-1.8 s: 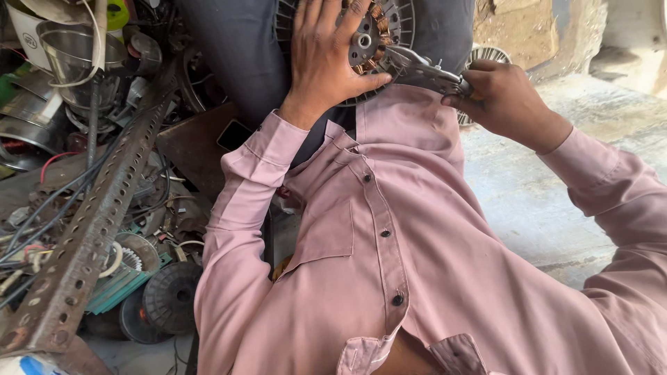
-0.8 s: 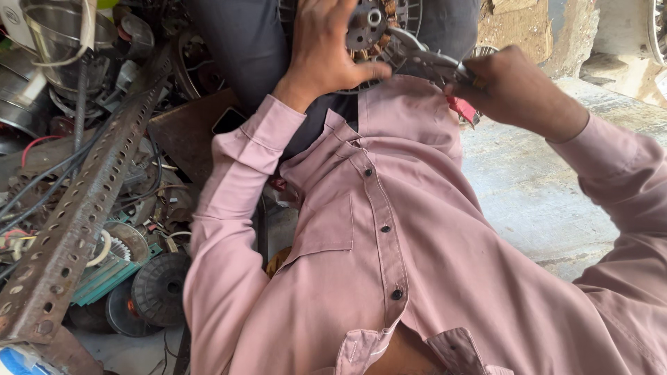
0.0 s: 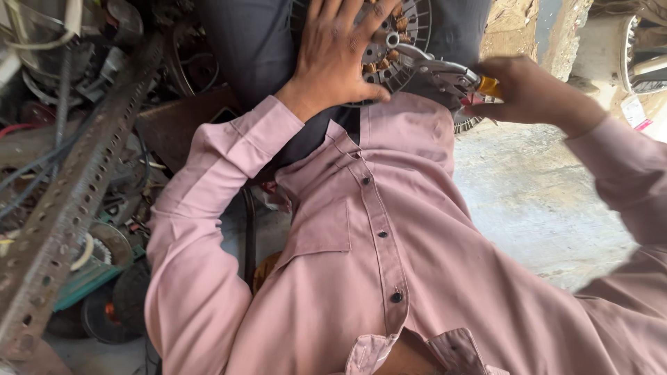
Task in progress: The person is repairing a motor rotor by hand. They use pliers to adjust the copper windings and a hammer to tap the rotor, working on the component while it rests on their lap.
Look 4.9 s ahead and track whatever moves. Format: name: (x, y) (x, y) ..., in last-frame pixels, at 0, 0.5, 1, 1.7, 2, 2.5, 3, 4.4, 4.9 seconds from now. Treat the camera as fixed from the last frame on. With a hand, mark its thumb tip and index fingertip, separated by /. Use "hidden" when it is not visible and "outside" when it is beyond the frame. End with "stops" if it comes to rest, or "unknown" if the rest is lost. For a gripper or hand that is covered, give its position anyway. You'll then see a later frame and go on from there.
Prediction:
motor rotor with copper windings in round finned housing: (370, 36) (366, 49) (367, 42) (403, 72) (422, 63) (390, 20) (369, 37) (374, 51) (374, 51)
left hand: (385, 96)/outside (383, 80)/(394, 8) (386, 81)/(379, 2) (413, 131)/(378, 34) (399, 120)/(360, 32) (399, 77)/(376, 64) (394, 69)/(378, 56) outside unknown
right hand: (463, 105)/(465, 89) (460, 114)/(465, 107) (445, 103)/(453, 103) outside (452, 17)/(458, 8) (448, 58)/(461, 42) (422, 83)/(428, 76) outside unknown

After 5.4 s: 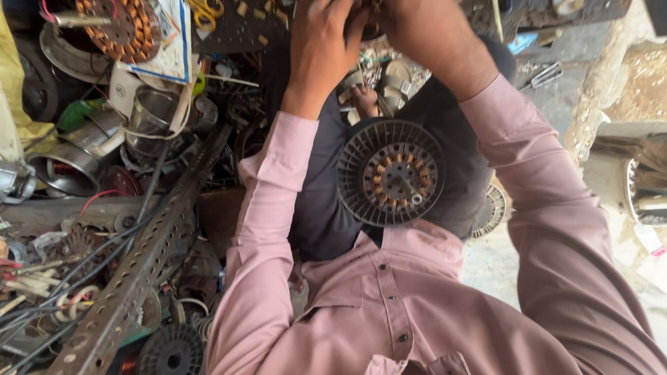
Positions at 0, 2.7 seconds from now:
left hand: (366, 10)/(362, 4) (378, 112)/(390, 91)
right hand: (385, 15)/(385, 9) (574, 69)/(557, 67)

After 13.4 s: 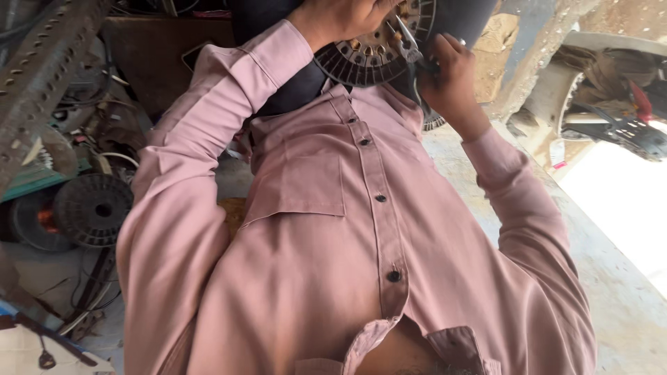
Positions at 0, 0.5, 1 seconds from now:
right hand: (429, 61)/(434, 54) (424, 78)/(429, 44) (427, 70)/(435, 57)

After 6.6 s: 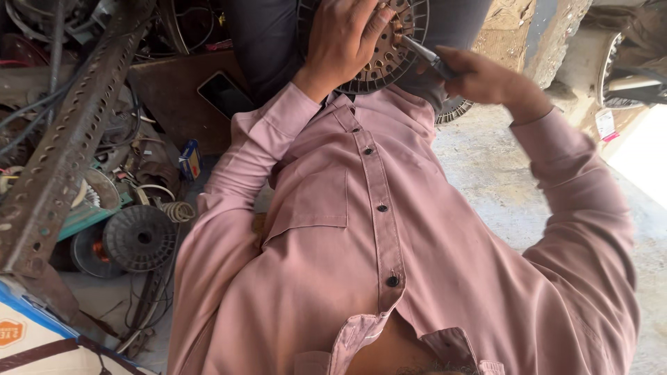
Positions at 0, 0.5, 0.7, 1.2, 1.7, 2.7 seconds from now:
motor rotor with copper windings in round finned housing: (375, 44) (368, 50) (365, 52) (360, 30) (395, 41) (395, 41)
long-nose pliers with dark green handles: (431, 58) (419, 66) (407, 66) (416, 68) (427, 69) (486, 2)
small copper wire coil: hidden hidden hidden hidden (385, 21) (391, 4)
right hand: (447, 88)/(422, 71) (436, 90)/(415, 77) (428, 82)/(415, 74) (421, 102)/(409, 88) (435, 98)/(426, 77) (426, 12)/(457, 2)

